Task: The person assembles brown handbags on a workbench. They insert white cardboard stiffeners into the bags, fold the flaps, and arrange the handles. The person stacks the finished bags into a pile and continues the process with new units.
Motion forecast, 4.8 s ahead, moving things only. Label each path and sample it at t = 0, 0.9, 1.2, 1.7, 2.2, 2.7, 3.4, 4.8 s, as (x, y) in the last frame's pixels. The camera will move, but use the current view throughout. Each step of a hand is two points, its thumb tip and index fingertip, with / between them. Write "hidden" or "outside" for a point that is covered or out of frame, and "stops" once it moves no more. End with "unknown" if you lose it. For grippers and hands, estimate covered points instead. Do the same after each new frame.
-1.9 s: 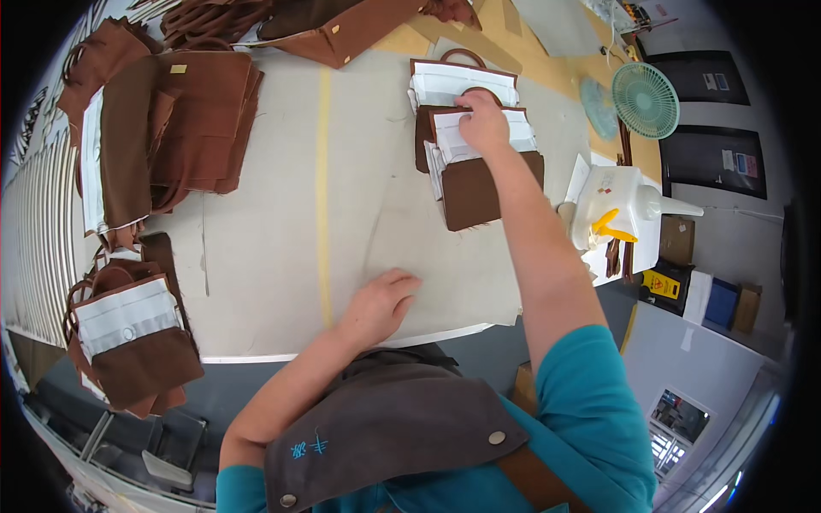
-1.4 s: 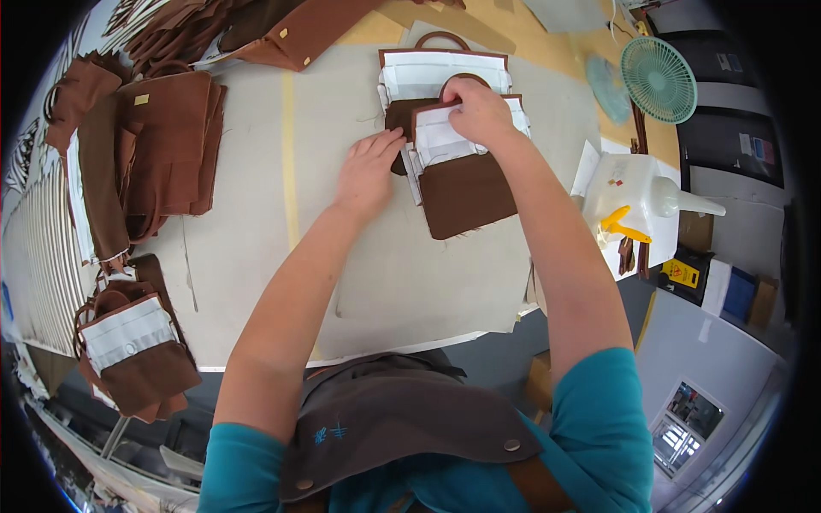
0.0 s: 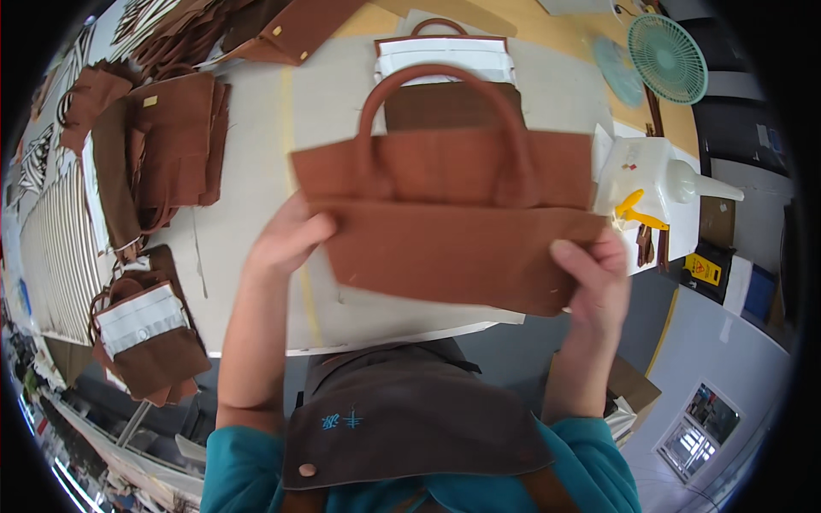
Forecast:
brown handbag panel with handle and white-topped lining: (449, 215) (324, 259) (325, 258) (325, 259) (326, 255) (328, 253) (332, 250) (334, 246)
left hand: (329, 224)/(363, 175) (281, 251)/(272, 236) (261, 236)/(262, 227) (284, 220)/(247, 218) (271, 209)/(248, 219) (314, 266)/(310, 252) (364, 281)/(365, 264) (362, 273)/(355, 264)
right hand: (557, 245)/(560, 219) (324, 230)/(315, 203) (321, 241)/(323, 233) (314, 242)/(316, 233) (314, 240)/(315, 230) (401, 239)/(407, 216) (404, 287)/(388, 263) (383, 245)/(403, 239)

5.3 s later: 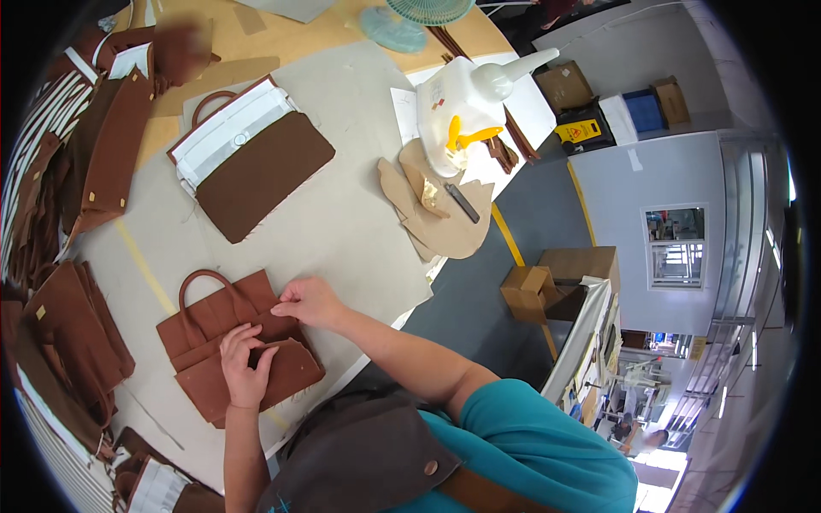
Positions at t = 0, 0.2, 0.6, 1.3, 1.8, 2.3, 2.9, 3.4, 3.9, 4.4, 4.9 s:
brown handbag panel with handle and white-topped lining: (239, 346) (239, 348) (237, 347) (233, 352) (228, 346) (246, 344) (249, 340) (247, 335) (203, 433) (177, 506) (177, 506)
left hand: (273, 349)/(260, 347) (272, 349)/(258, 348) (267, 346)/(255, 345) (256, 341)/(245, 340) (247, 337)/(238, 334) (245, 341)/(233, 318) (213, 361)/(178, 346) (213, 353)/(176, 339) (284, 472)/(179, 430) outside (194, 436)/(180, 427)
right hand: (274, 311)/(286, 307) (272, 311)/(285, 308) (272, 319)/(283, 311) (252, 310)/(258, 311) (250, 305)/(257, 312) (263, 335)/(265, 300) (286, 315)/(292, 298) (283, 314)/(276, 292) (205, 446)/(183, 422) outside (255, 316)/(248, 298)

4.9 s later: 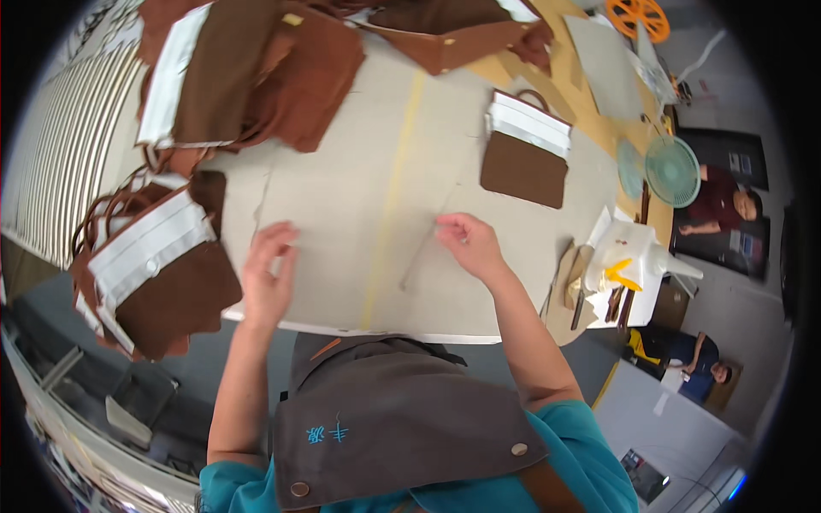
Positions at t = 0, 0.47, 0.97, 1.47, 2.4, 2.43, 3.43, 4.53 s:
brown handbag panel with gold plate and white-topped lining: (527, 150) (527, 150) (525, 150) (485, 208) (437, 256) (437, 256) (428, 255) (429, 260)
left hand: (291, 249)/(296, 230) (436, 215)/(443, 206) (441, 245)/(452, 242) (420, 186)/(418, 182) (386, 243)/(408, 229) (389, 244)/(409, 233) (462, 272)/(477, 250) (391, 278)/(384, 238)
right hand: (440, 236)/(443, 221) (472, 167)/(493, 137) (496, 165)/(499, 152) (557, 237)/(557, 230) (445, 248)/(445, 238) (443, 243)/(443, 234) (481, 267)/(484, 259) (474, 268)/(490, 236)

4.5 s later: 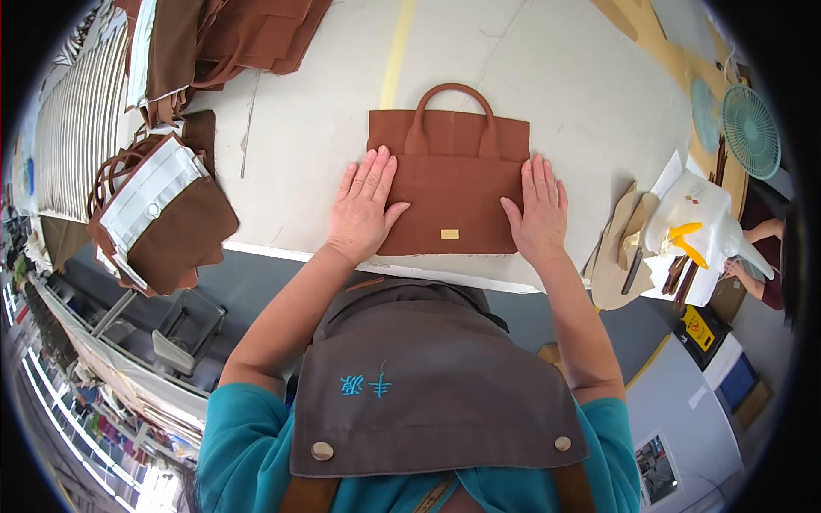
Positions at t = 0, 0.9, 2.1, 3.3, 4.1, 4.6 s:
brown handbag panel with gold plate and white-topped lining: (449, 183) (455, 167) (218, 181) (227, 201) (227, 235) (235, 236)
left hand: (403, 203)/(392, 156) (395, 213)/(392, 183) (143, 258)/(137, 247) (137, 181)/(121, 163) (142, 226)/(120, 207) (106, 209)/(91, 197)
right hand: (508, 198)/(530, 161) (511, 140)/(533, 119) (204, 163)/(205, 130) (305, 170)/(321, 174) (202, 144)/(208, 125) (159, 175)/(143, 177)

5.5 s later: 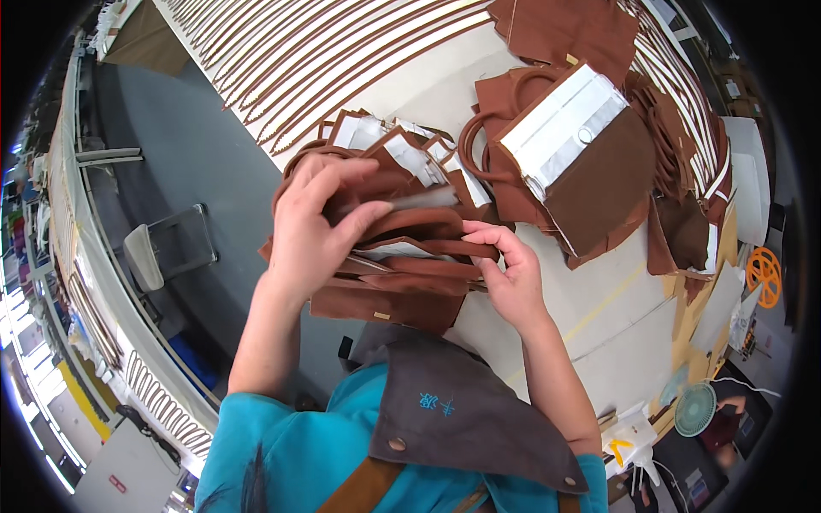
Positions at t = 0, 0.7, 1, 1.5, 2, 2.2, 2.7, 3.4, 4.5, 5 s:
brown handbag panel with gold plate and white-topped lining: (391, 292) (388, 296) (393, 288) (416, 275) stops
handbag panel with dark brown lining and white band: (581, 156) (581, 156) (581, 156) (581, 156) (587, 160) (584, 160) (583, 162) (605, 188) (603, 379) (585, 383)
left hand: (384, 208)/(374, 175) (355, 212)/(350, 188) (333, 171)/(327, 153) (333, 162)/(328, 146) (526, 132)/(497, 108) (520, 137)/(505, 122) (535, 134)/(529, 132) (537, 151)/(534, 136) (549, 339)/(557, 325) (529, 353)/(536, 337)
right hand: (481, 254)/(469, 242) (479, 251)/(467, 236) (474, 233)/(463, 214) (496, 272)/(496, 249) (588, 247)/(608, 235) (611, 243)/(615, 238) (602, 224)/(597, 223) (615, 234)/(614, 247) (585, 399)/(578, 405) (564, 403)/(559, 405)

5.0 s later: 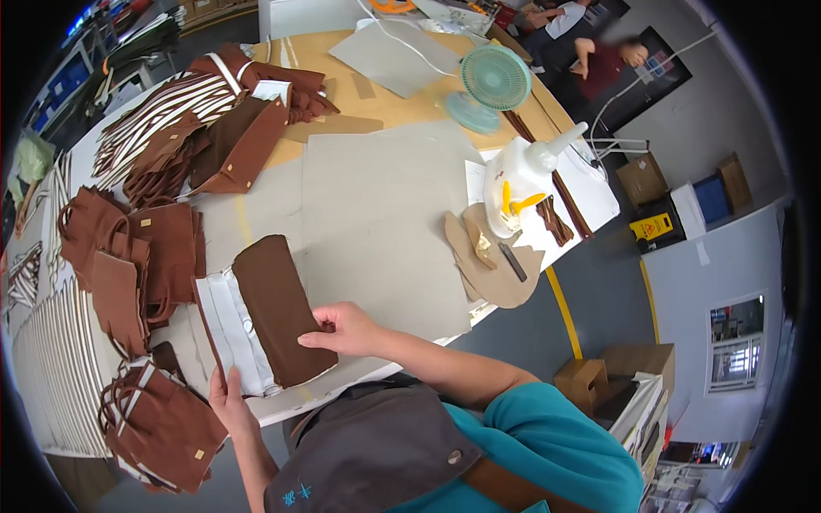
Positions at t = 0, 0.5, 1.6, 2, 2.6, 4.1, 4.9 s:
handbag panel with dark brown lining and white band: (263, 318) (227, 309) (233, 307) (246, 316) (244, 317) (225, 345) (299, 278)
left hand: (234, 369)/(228, 355) (211, 353)/(207, 339) (218, 340)/(219, 331) (232, 353)/(234, 348) (235, 352)/(234, 348) (195, 330)/(190, 322) (235, 348)/(232, 342)
right hand: (302, 339)/(317, 339) (282, 324)/(309, 322) (288, 316)/(301, 322) (291, 319)/(300, 319) (272, 299)/(279, 298) (265, 352)/(261, 346) (305, 271)/(293, 254)

